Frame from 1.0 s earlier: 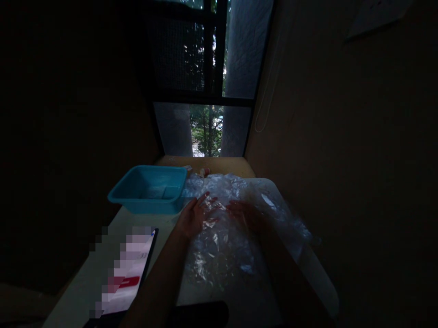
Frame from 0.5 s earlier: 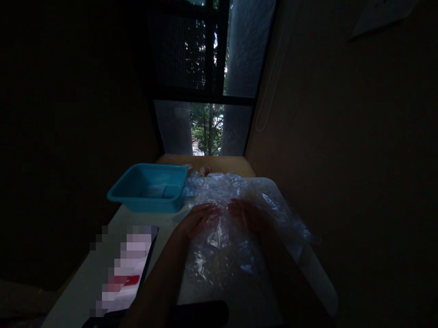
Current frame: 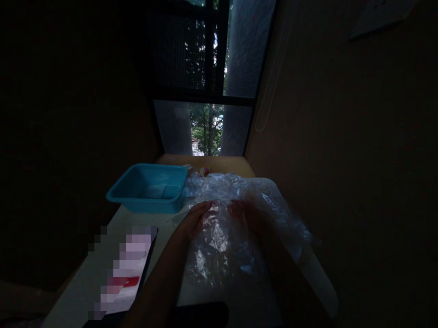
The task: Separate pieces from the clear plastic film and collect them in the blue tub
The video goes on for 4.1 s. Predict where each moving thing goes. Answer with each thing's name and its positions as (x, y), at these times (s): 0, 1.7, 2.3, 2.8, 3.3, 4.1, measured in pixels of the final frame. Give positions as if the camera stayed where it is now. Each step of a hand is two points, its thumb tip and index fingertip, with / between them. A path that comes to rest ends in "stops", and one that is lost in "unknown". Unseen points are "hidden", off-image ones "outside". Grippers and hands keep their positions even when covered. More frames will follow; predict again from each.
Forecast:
small clear plastic film piece: (218, 223) (221, 214) (224, 217) stops
left hand: (211, 206)/(215, 204) (212, 212)/(211, 195) (214, 210)/(217, 207) (214, 207)/(217, 203) (215, 210)/(218, 204) (209, 214)/(208, 216)
right hand: (238, 205)/(233, 202) (236, 209)/(233, 207) (240, 202)/(237, 199) (240, 203)/(235, 201) (241, 203)/(235, 200) (240, 212)/(240, 213)

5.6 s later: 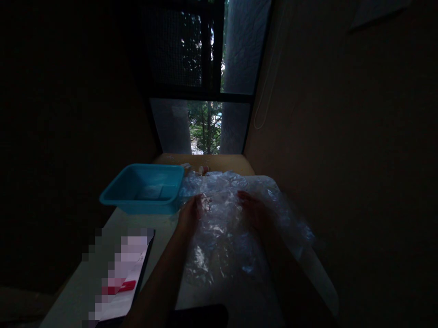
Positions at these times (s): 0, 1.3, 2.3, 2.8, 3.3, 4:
left hand: (198, 196)/(204, 198) (201, 199)/(207, 202) (204, 201)/(210, 204) (200, 198)/(210, 198) (210, 206)/(214, 202) (212, 209)/(214, 204)
right hand: (242, 202)/(239, 196) (239, 203)/(239, 196) (220, 205)/(223, 207) unknown

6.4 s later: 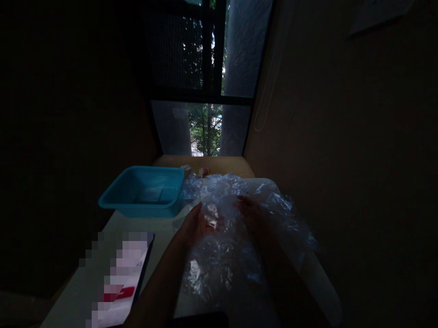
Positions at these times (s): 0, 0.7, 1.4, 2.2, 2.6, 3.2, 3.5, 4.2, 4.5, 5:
left hand: (203, 204)/(217, 209) (213, 212)/(215, 214) (213, 209)/(215, 212) (212, 212)/(215, 210) (208, 217)/(208, 218) (210, 216)/(206, 219) (210, 208)/(212, 203) (215, 212)/(216, 218) (215, 210)/(215, 217) (212, 209)/(211, 215)
right hand: (237, 204)/(237, 197) (230, 205)/(225, 205) (226, 210)/(228, 219) (228, 211)/(229, 219) (231, 214)/(228, 213) (229, 212)/(225, 209) (226, 212)/(225, 208) (217, 206)/(216, 210) (215, 210)/(221, 215) (226, 218)/(234, 226)

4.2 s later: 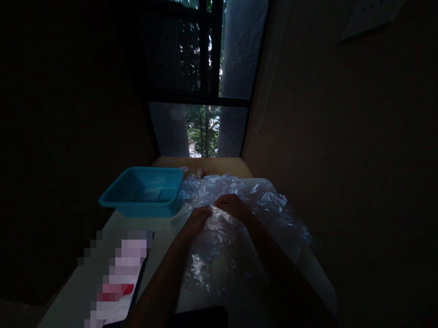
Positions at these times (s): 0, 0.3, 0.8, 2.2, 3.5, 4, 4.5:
left hand: (214, 210)/(214, 216) (213, 209)/(213, 216) (210, 208)/(209, 214) (215, 211)/(214, 215) (214, 213)/(213, 205) (215, 211)/(213, 213) (216, 212)/(216, 212)
right hand: (215, 204)/(214, 209) (214, 208)/(219, 214) (224, 216)/(232, 224) (221, 210)/(222, 200) (220, 213)/(218, 207) (222, 211)/(220, 205) (220, 210)/(221, 215)

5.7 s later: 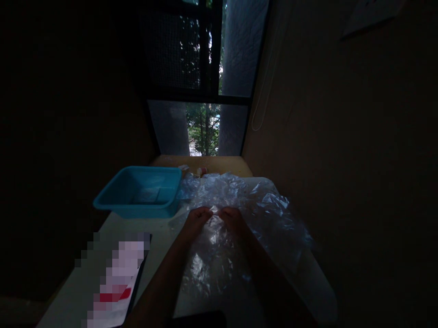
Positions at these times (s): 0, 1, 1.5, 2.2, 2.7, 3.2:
small clear plastic film piece: (216, 220) (215, 211) (215, 210) (217, 211) (217, 213) (217, 215)
right hand: (218, 212)/(225, 221) (222, 207)/(225, 217) (224, 206)/(228, 215) stops

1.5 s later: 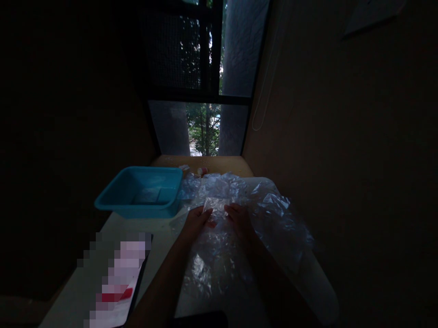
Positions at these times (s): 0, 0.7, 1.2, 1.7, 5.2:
left hand: (214, 209)/(213, 215) (212, 208)/(213, 216) (211, 207)/(211, 215) (211, 208)/(209, 213) (126, 205)/(132, 188)

